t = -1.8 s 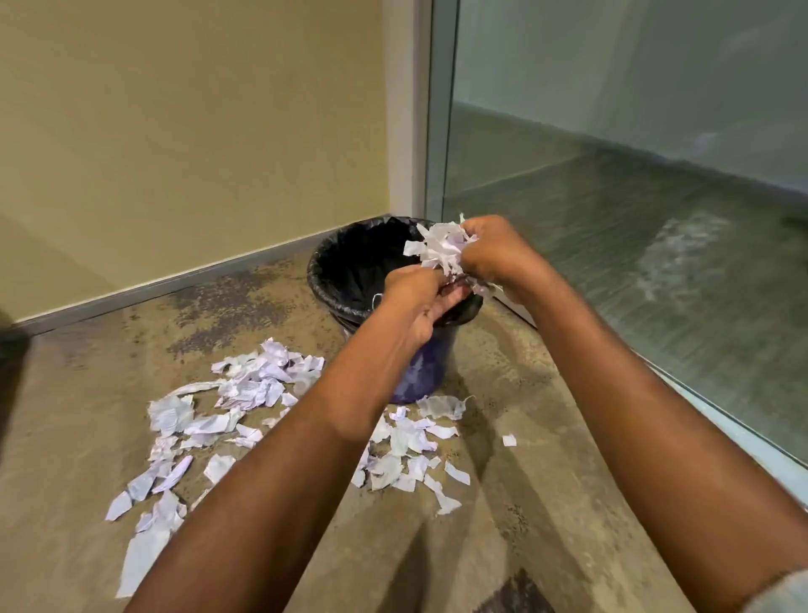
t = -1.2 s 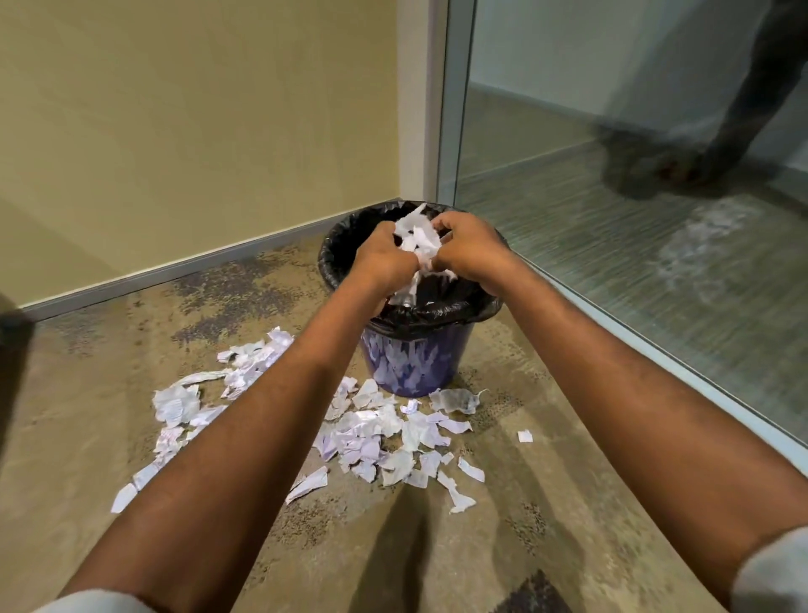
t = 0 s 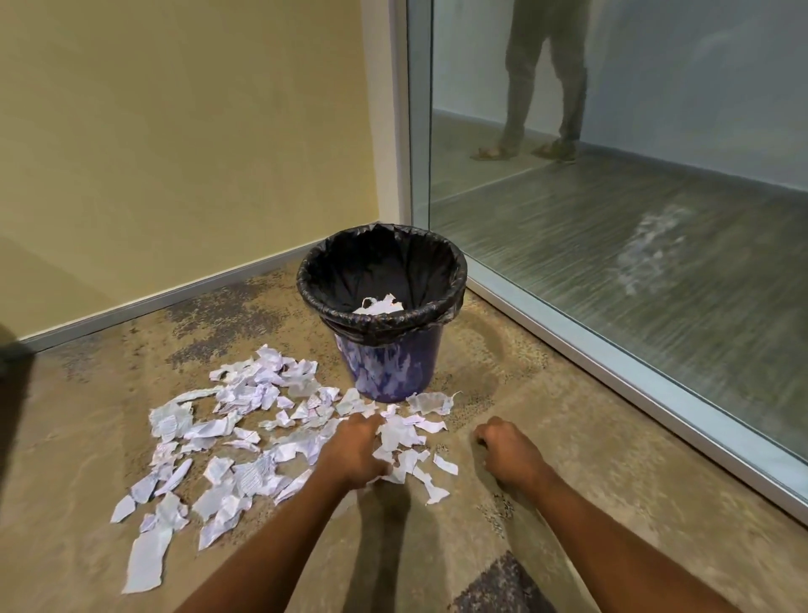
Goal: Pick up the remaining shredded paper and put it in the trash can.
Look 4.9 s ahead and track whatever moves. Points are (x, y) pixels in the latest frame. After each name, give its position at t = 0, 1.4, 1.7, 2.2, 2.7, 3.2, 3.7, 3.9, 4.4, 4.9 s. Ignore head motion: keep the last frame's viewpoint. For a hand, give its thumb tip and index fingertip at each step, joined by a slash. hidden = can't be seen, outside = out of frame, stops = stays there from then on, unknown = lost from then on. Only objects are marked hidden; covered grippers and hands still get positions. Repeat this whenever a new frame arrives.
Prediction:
bunch of shredded white paper: (401, 442) (374, 435) (368, 436) (360, 436) (343, 415) (293, 359) (337, 250) (377, 243) (406, 297) hidden
left hand: (395, 465)/(384, 415) (343, 450)/(346, 444) (338, 458)/(345, 449) (352, 450)/(356, 450) (335, 431)/(335, 430) (290, 383)/(288, 380) (330, 275)/(327, 271) (368, 261)/(366, 259) (352, 277)/(367, 247) (319, 345)/(329, 370)
right hand: (496, 454)/(483, 453) (401, 454)/(412, 422) (381, 467)/(393, 412) (369, 451)/(360, 435) (354, 436)/(337, 410) (306, 388)/(294, 367) (345, 288)/(338, 262) (381, 275)/(384, 253) (406, 275)/(394, 257) (477, 343)/(483, 330)

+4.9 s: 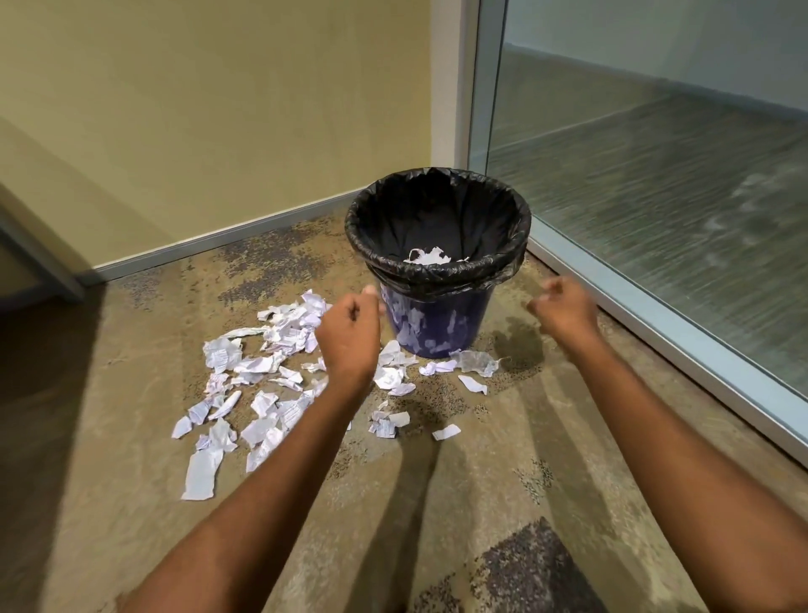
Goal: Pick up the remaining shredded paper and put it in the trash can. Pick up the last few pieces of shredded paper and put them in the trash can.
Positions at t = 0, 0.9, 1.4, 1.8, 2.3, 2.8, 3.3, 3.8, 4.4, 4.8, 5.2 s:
bunch of shredded white paper: (436, 369) (401, 378) (398, 384) (402, 380) (416, 404) (409, 407) (396, 384) (368, 270) (430, 233) hidden hidden
left hand: (365, 292)/(374, 319) (386, 417)/(387, 400) (402, 417)/(378, 350) (398, 408)/(396, 353) (397, 403)/(403, 398) (408, 419)/(404, 425) (392, 394)/(393, 398) (353, 284)/(361, 273) (405, 223)/(404, 194) (360, 223)/(356, 235) (321, 320)/(316, 332)
right hand: (533, 305)/(542, 291) (455, 384)/(427, 358) (421, 387)/(404, 383) (435, 393)/(423, 393) (445, 458)/(429, 399) (411, 444)/(404, 410) (394, 416)/(389, 382) (363, 317)/(361, 278) (431, 238)/(441, 202) (415, 206)/(415, 197) (325, 309)/(324, 302)

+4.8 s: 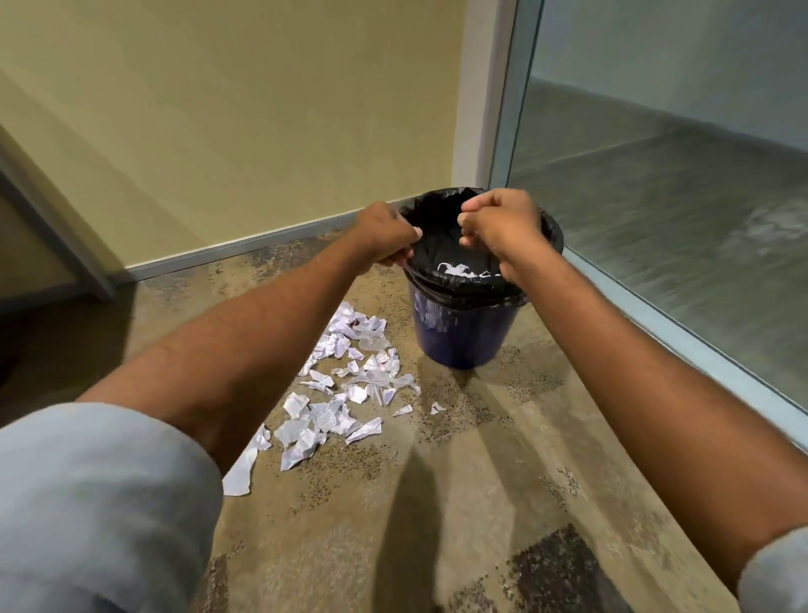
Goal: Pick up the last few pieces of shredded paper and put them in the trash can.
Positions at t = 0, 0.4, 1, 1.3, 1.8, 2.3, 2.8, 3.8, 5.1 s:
bunch of shredded white paper: (369, 389) (369, 389) (369, 389) (369, 389) (366, 394) (361, 399) (338, 370) (446, 205) hidden
bunch of shredded white paper: hidden hidden hidden hidden hidden (242, 418) (242, 418) (242, 418) (276, 431)
left hand: (410, 237)/(406, 247) (361, 326)/(356, 337) (339, 379)/(332, 378) (326, 382)/(324, 366) (351, 438)/(339, 388) (355, 416)/(350, 404) (333, 383)/(330, 372) (441, 222)/(437, 204) (267, 422)/(255, 401)
right hand: (463, 224)/(464, 215) (373, 314)/(372, 308) (422, 384)/(427, 387) (432, 397)/(428, 402) (399, 425)/(396, 380) (373, 407)/(361, 393) (350, 385)/(340, 367) (457, 224)/(447, 198) (356, 403)/(347, 402)

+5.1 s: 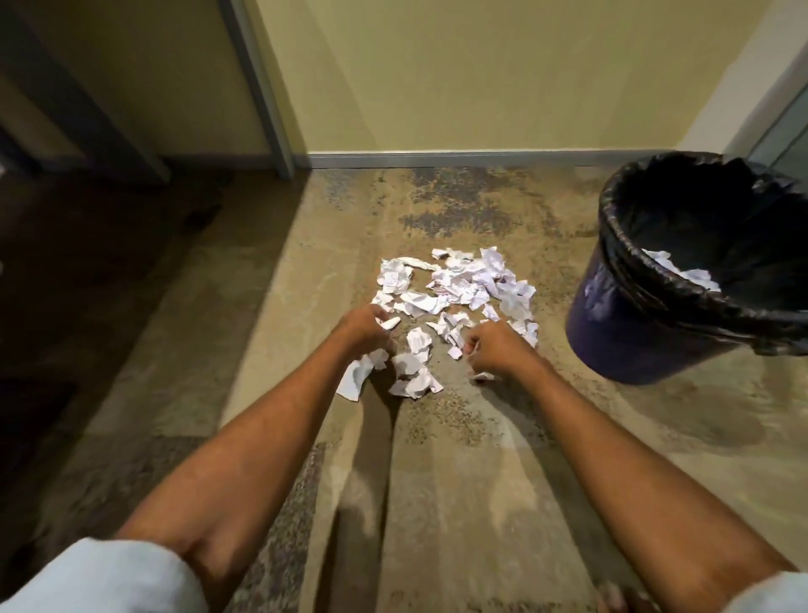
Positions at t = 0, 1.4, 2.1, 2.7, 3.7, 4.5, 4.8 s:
bunch of shredded white paper: (401, 363) (378, 350) (366, 344) (379, 331) (578, 149) hidden hidden
left hand: (393, 349)/(387, 323) (358, 332)/(361, 315) (366, 327)/(365, 320) (376, 323)/(367, 322) (568, 158)/(557, 163) (710, 141)/(698, 159) (629, 139)/(620, 159)
right hand: (481, 367)/(473, 362) (400, 372)/(398, 357) (365, 370)/(367, 348) (392, 342)/(398, 331) (567, 165)/(580, 155) (719, 183)/(735, 164) (698, 153)/(753, 134)

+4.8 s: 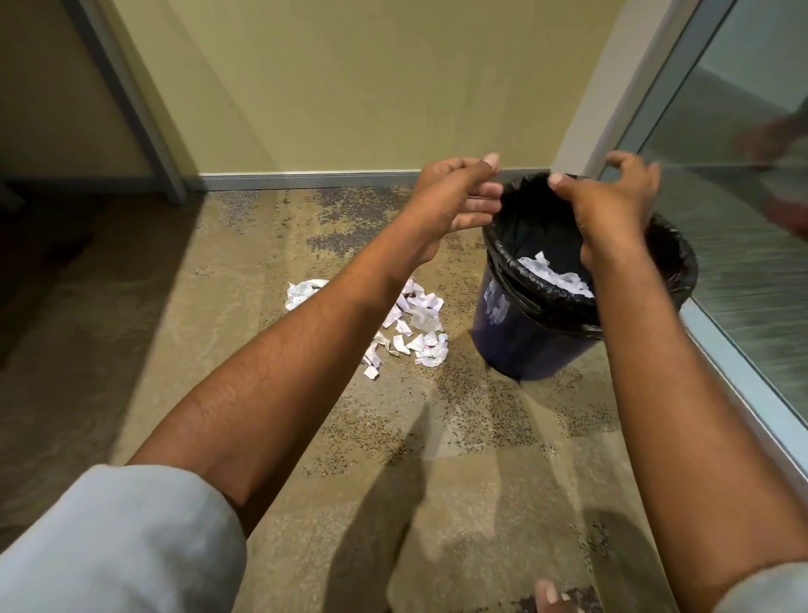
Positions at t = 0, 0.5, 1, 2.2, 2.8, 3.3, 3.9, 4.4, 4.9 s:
bunch of shredded white paper: (404, 346) (404, 346) (388, 344) (392, 347) (372, 346) (380, 331) (400, 231) (553, 185) hidden
left hand: (492, 165)/(490, 182) (379, 292)/(387, 293) (286, 445)/(286, 423) (372, 370)/(370, 364) (365, 359)/(361, 356) (372, 343)/(366, 339) (402, 249)/(392, 243) (549, 201)/(551, 196) (556, 210)/(567, 195)
right hand: (549, 176)/(589, 160) (376, 273)/(380, 259) (416, 366)/(410, 329) (390, 382)/(406, 329) (372, 365)/(369, 350) (385, 348)/(382, 329) (411, 256)/(411, 239) (560, 214)/(560, 194) (574, 211)/(576, 197)

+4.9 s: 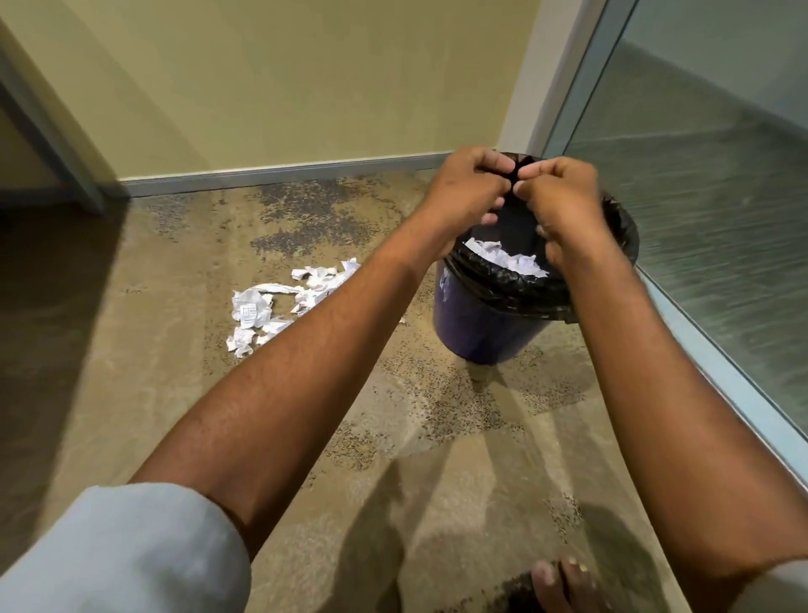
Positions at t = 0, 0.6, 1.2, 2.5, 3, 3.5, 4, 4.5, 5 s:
bunch of shredded white paper: (268, 313) (268, 313) (300, 302) (299, 302) (304, 305) (302, 250) (378, 162) (505, 185) (500, 254)
left hand: (499, 190)/(508, 174) (317, 246)/(317, 241) (289, 356)/(267, 315) (296, 314)/(287, 281) (308, 325)/(306, 311) (310, 276)/(315, 261) (378, 198)/(390, 178) (519, 192)/(513, 187) (492, 138)/(483, 155)
right hand: (517, 190)/(518, 175) (344, 223)/(343, 213) (362, 322)/(368, 291) (324, 340)/(325, 295) (318, 333)/(311, 304) (321, 282)/(314, 253) (388, 214)/(384, 170) (512, 209)/(519, 176) (507, 173)/(518, 160)

